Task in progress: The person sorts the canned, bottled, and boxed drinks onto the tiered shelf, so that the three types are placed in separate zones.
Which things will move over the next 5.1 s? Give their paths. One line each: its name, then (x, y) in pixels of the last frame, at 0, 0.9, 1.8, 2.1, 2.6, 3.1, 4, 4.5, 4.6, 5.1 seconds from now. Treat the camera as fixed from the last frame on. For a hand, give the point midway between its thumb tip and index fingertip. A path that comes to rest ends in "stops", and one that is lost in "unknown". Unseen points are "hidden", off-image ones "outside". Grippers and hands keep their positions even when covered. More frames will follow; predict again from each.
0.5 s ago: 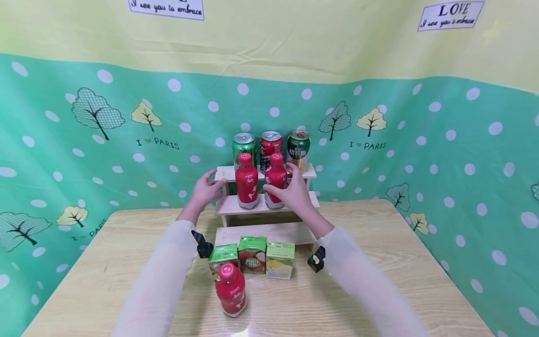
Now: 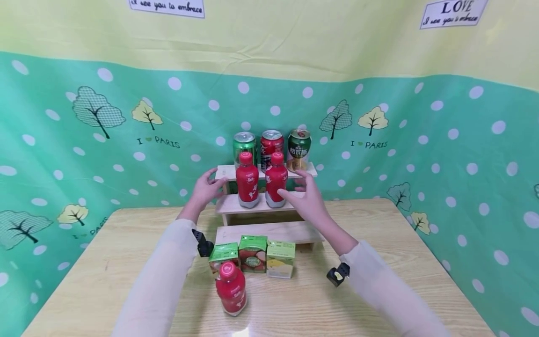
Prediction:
red drink bottle: (232, 289) (232, 289) (232, 289) (232, 289) (231, 288) (231, 289) (232, 288) (237, 288) (239, 288) (250, 291)
right hand: (285, 179) (262, 227) (238, 277) (232, 282) (229, 285) (222, 288) (219, 288) (224, 288) (226, 287) (237, 290)

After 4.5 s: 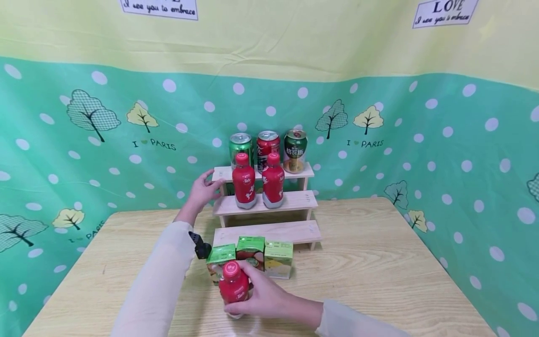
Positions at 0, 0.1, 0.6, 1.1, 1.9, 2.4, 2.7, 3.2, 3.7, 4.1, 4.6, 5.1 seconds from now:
red drink bottle: (234, 289) (237, 289) (247, 292) (259, 294) (282, 283) (292, 275) (299, 270) (305, 263) (313, 252) (316, 242) (317, 228) (313, 204)
right hand: (221, 289) (224, 289) (235, 291) (247, 294) (271, 280) (283, 272) (290, 267) (297, 260) (306, 249) (308, 239) (310, 225) (307, 198)

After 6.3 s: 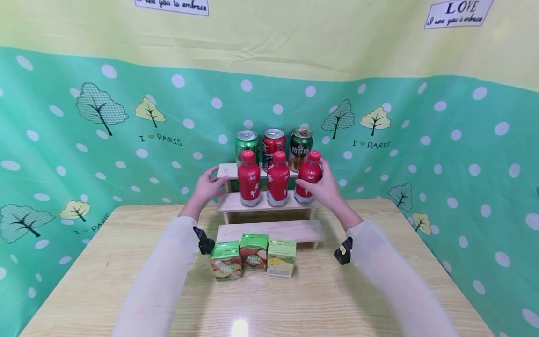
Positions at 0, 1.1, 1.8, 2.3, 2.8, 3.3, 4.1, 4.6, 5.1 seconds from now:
yellow juice box: (281, 258) (281, 258) (281, 258) (281, 258) (281, 258) (283, 257) (283, 257) (289, 256) (297, 242)
right hand: (303, 168) (303, 171) (308, 176) (304, 199) (278, 245) (275, 252) (272, 250) (279, 250) (289, 236)

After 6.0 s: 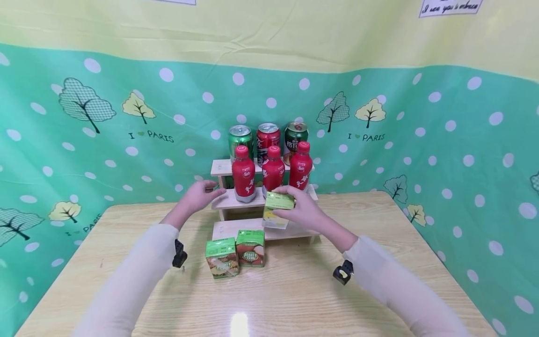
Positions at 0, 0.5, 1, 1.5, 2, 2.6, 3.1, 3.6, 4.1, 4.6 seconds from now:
yellow juice box: (278, 210) (263, 209) (254, 212) (250, 213) stops
left hand: (217, 186) (223, 201) stops
right hand: (269, 202) (253, 200) (244, 204) (240, 203) (238, 204) (243, 200) (257, 214) (255, 237) (251, 242) (248, 242)

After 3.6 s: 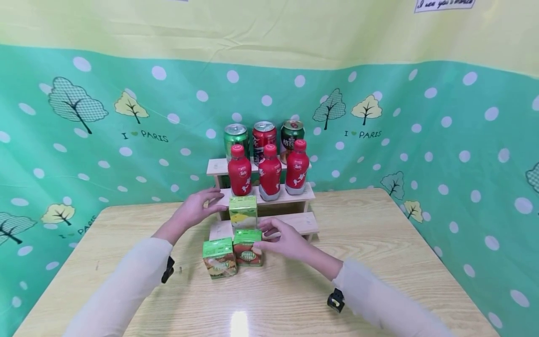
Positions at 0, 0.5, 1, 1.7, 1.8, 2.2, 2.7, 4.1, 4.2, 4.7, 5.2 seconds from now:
green and red juice box: (248, 247) (248, 248) (248, 248) (251, 249) (253, 250) (261, 244) (275, 231) (278, 213) stops
right hand: (252, 237) (248, 242) (245, 242) (247, 243) (249, 242) (258, 236) (274, 225) (277, 201) (277, 202) (278, 201) (284, 199)

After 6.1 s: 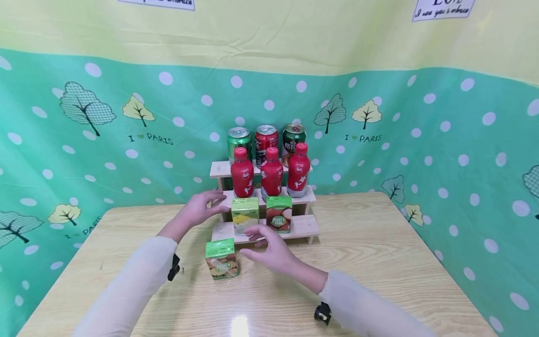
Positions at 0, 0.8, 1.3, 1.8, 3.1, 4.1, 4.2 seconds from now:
green and orange juice box: (221, 259) (222, 259) (222, 259) (228, 263) (279, 250) (311, 218) (311, 216)
right hand: (239, 243) (221, 249) (217, 253) (223, 257) (274, 242) (312, 210) (312, 208)

